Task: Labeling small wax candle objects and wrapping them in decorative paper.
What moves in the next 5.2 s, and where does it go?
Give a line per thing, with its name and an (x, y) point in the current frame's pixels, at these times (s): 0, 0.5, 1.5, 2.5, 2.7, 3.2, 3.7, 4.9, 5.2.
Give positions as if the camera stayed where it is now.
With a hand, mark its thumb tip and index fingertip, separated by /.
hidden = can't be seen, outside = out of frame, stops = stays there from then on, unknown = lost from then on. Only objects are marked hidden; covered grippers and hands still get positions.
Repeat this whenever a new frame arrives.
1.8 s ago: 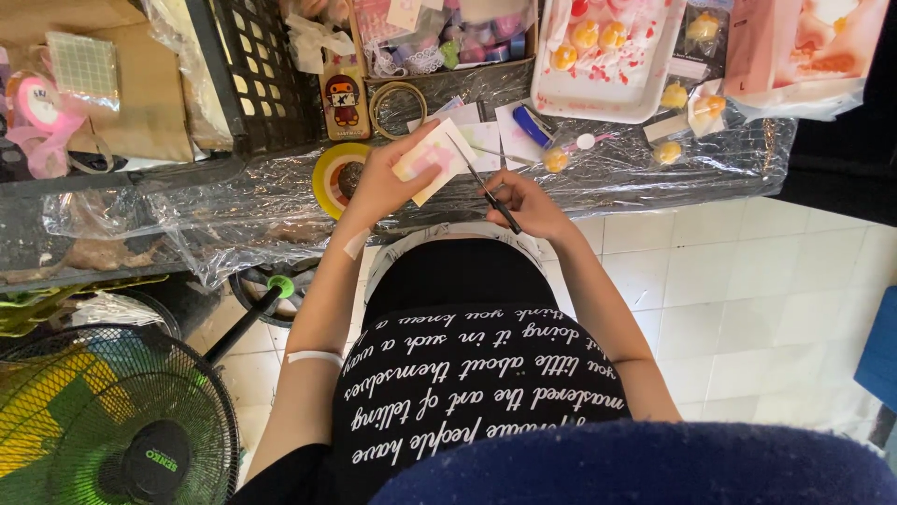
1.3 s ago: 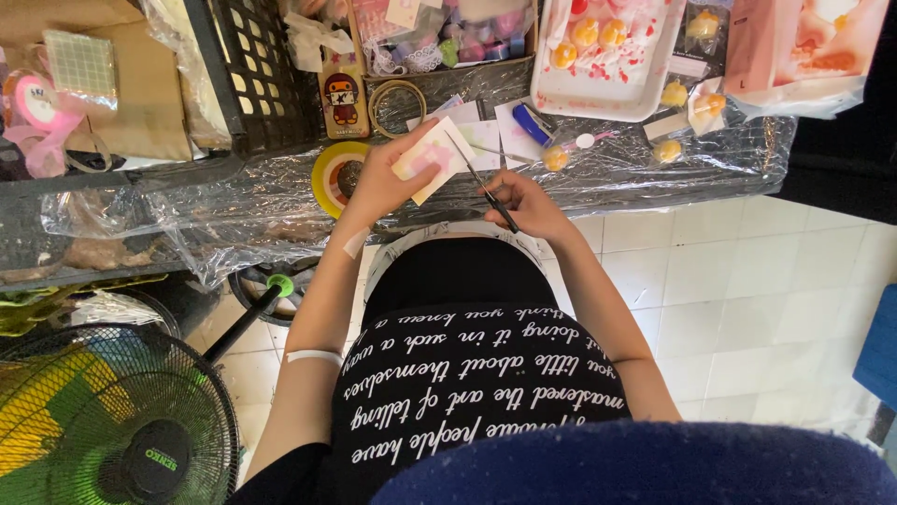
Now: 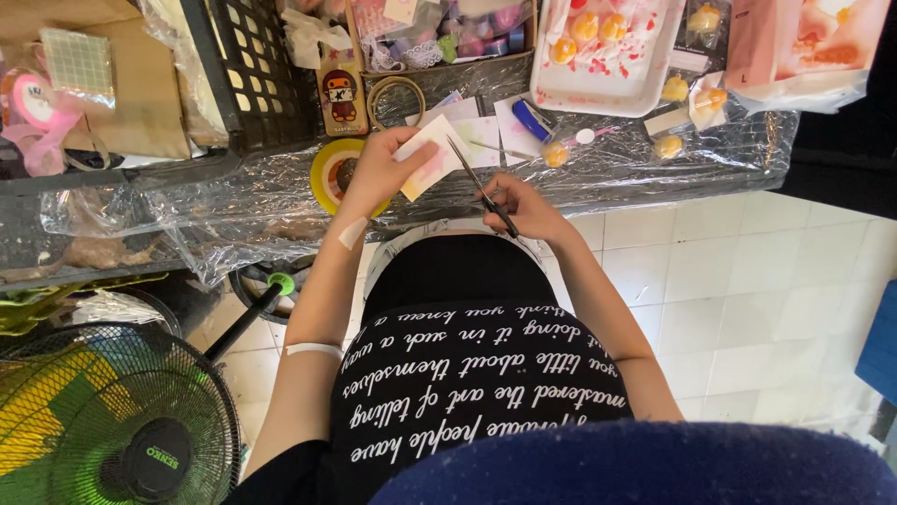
black-handled scissors: (484, 194) (480, 192) (479, 192) (475, 176) (472, 178) (471, 183) (472, 184) (472, 187) (482, 185)
right hand: (485, 221)/(480, 199) (478, 218)/(480, 197) (475, 220)/(483, 199) (471, 194)/(474, 180) (473, 202)/(470, 185) (472, 210)/(473, 190) (470, 209)/(471, 190) (466, 210)/(476, 192) (480, 208)/(487, 195)

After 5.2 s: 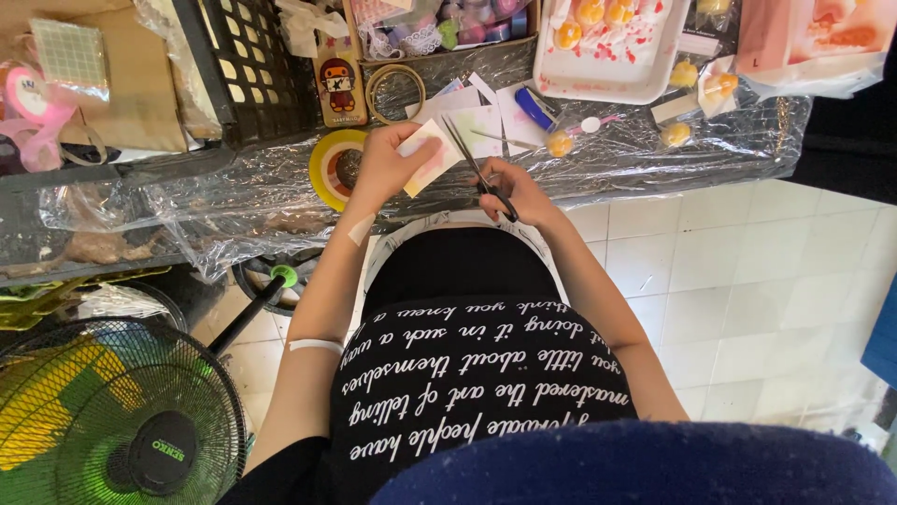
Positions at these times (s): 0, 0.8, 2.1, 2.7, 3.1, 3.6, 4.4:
black-handled scissors: (481, 178) (474, 182) (481, 164) (463, 164) (453, 122) stops
pink and yellow decorative paper: (429, 157) (429, 158) (427, 155) (428, 154) (450, 158) (581, 132) (597, 88)
yellow wax candle in clear bag: (561, 143) (561, 143) (561, 143) (561, 143) (561, 143) (565, 137) (573, 127)
left hand: (436, 145)/(436, 139) (439, 146)/(438, 142) (436, 143)/(434, 133) (427, 135)/(425, 117) (454, 139)/(454, 123) (515, 137)/(505, 116) (563, 143)/(556, 115)
right hand: (478, 202)/(485, 188) (473, 207)/(480, 191) (466, 184)/(483, 168) (464, 185)/(468, 149) (480, 151)/(477, 140) (601, 139)/(613, 128) (625, 88)/(638, 77)

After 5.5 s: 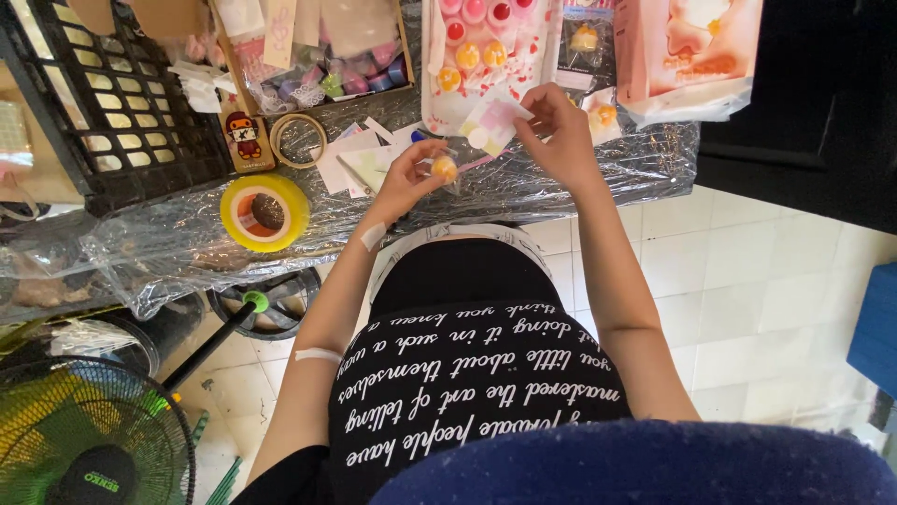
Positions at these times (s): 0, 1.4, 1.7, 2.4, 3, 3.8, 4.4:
pink and yellow decorative paper: (493, 119) (461, 139) (458, 140) (457, 137) (452, 140) (450, 147) (446, 153)
yellow wax candle in clear bag: (444, 168) (432, 148) (430, 147) (437, 144) (440, 146) (446, 153) (448, 157)
left hand: (445, 180)/(444, 144) (423, 159)/(428, 136) (422, 154)/(427, 130) (430, 152)/(432, 126) (422, 144)/(425, 115) (428, 151)/(436, 132) (424, 157)/(422, 129)
right hand: (517, 121)/(527, 107) (488, 139)/(500, 137) (485, 147)/(496, 146) (483, 138)/(483, 112) (477, 143)/(474, 132) (470, 156)/(480, 150) (472, 162)/(468, 143)

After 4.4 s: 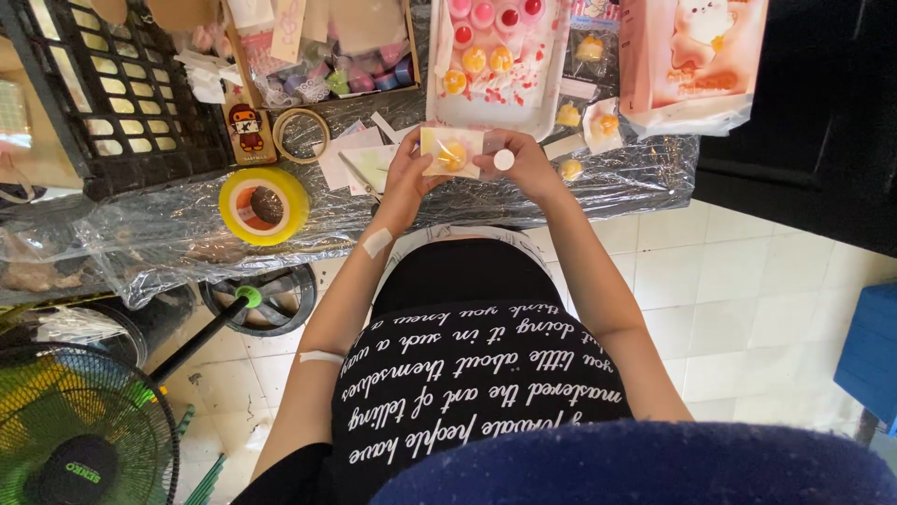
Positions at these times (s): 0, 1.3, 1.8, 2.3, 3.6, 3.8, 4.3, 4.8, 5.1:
pink and yellow decorative paper: (451, 151) (459, 157) (461, 166) (455, 182) (461, 186) (463, 187) (467, 193) (462, 186) (452, 169)
yellow wax candle in clear bag: (453, 156) (458, 162) (463, 184) hidden hidden hidden hidden hidden (453, 173)
left hand: (429, 155)/(428, 127) (441, 157)/(447, 150) (447, 187)/(446, 181) (443, 205)/(440, 202) (443, 197)/(439, 192) (447, 200)/(448, 197) (448, 203)/(449, 200) (438, 188)/(445, 192) (414, 151)/(417, 159)
right hand: (477, 162)/(473, 143) (486, 152)/(483, 149) (485, 179)/(487, 174) (480, 199)/(483, 199) (478, 200)/(481, 187) (470, 194)/(480, 188) (467, 192)/(481, 204) (484, 187)/(482, 163) (467, 171)/(466, 159)

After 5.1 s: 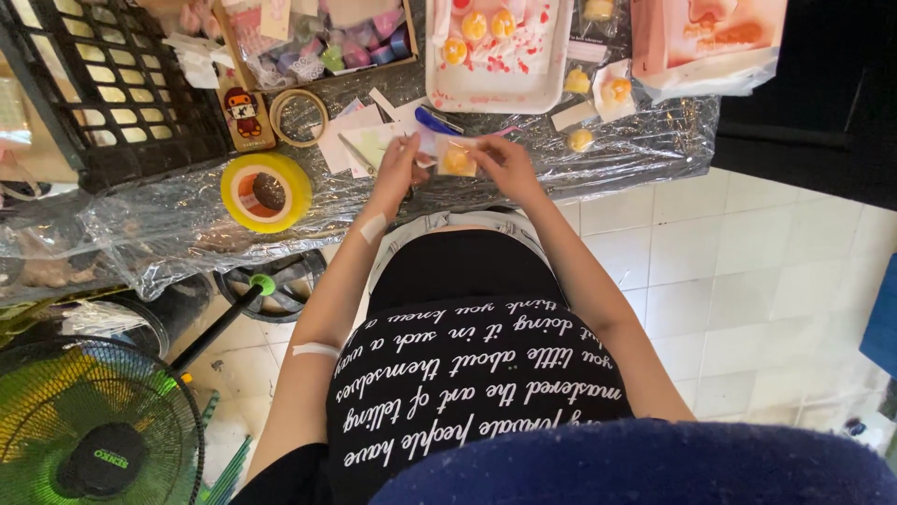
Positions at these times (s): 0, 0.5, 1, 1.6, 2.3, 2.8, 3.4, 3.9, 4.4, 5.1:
pink and yellow decorative paper: (455, 156) (449, 132) (451, 126) (445, 119) (445, 124) (428, 114) (433, 119) (432, 113) (442, 109) (506, 121)
yellow wax candle in clear bag: (457, 160) (452, 138) (454, 132) (446, 123) (447, 129) (430, 116) (433, 122) (432, 117) (443, 110) (508, 121)
left hand: (415, 138)/(420, 146) (445, 147)/(441, 118) (451, 154)/(441, 113) (438, 138)/(433, 111) (439, 147)/(432, 117) (409, 115)/(417, 104) (404, 112)/(417, 108) (419, 122)/(417, 96) (434, 129)/(421, 98) (471, 100)/(478, 80)
right hand: (471, 157)/(469, 145) (477, 123)/(467, 106) (477, 111)/(472, 111) (467, 131)/(463, 113) (457, 149)/(454, 129) (456, 125)/(450, 102) (457, 105)/(449, 88) (461, 97)/(450, 81) (466, 115)/(458, 89) (529, 115)/(526, 110)

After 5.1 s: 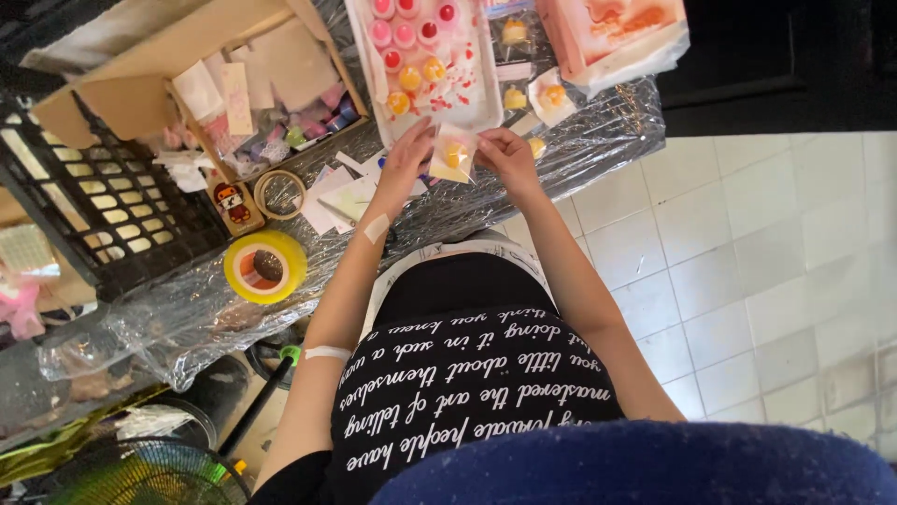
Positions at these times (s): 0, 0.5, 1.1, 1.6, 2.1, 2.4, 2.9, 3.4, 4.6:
black-handled scissors: (343, 217) (343, 217) (343, 217) (343, 217) (343, 217) (343, 217) (343, 217) (343, 217) (383, 238)
pink and yellow decorative paper: (453, 154) (484, 147) (495, 81) (541, 86) (535, 81) (542, 99) stops
yellow wax candle in clear bag: (454, 154) (486, 145) (495, 79) (539, 88) (536, 82) (543, 98) stops
orange candle packaged with white paper backing: (551, 97) (551, 97) (538, 110) (564, 133) (547, 133) (535, 122) (565, 141) stops
left hand: (425, 141)/(428, 121) (454, 134)/(455, 127) (454, 82)/(455, 74) (500, 96)/(500, 87) (483, 82)/(485, 75) (483, 88)/(487, 75) (428, 145)/(430, 143) (446, 235)/(446, 197) (387, 235)/(365, 224)
right hand: (483, 140)/(481, 135) (518, 138)/(509, 135) (545, 125)/(545, 121) (566, 152)/(565, 147) (544, 154)/(542, 150) (535, 140)/(536, 137) (555, 158)/(562, 148) (454, 170)/(434, 168) (436, 209)/(437, 206)

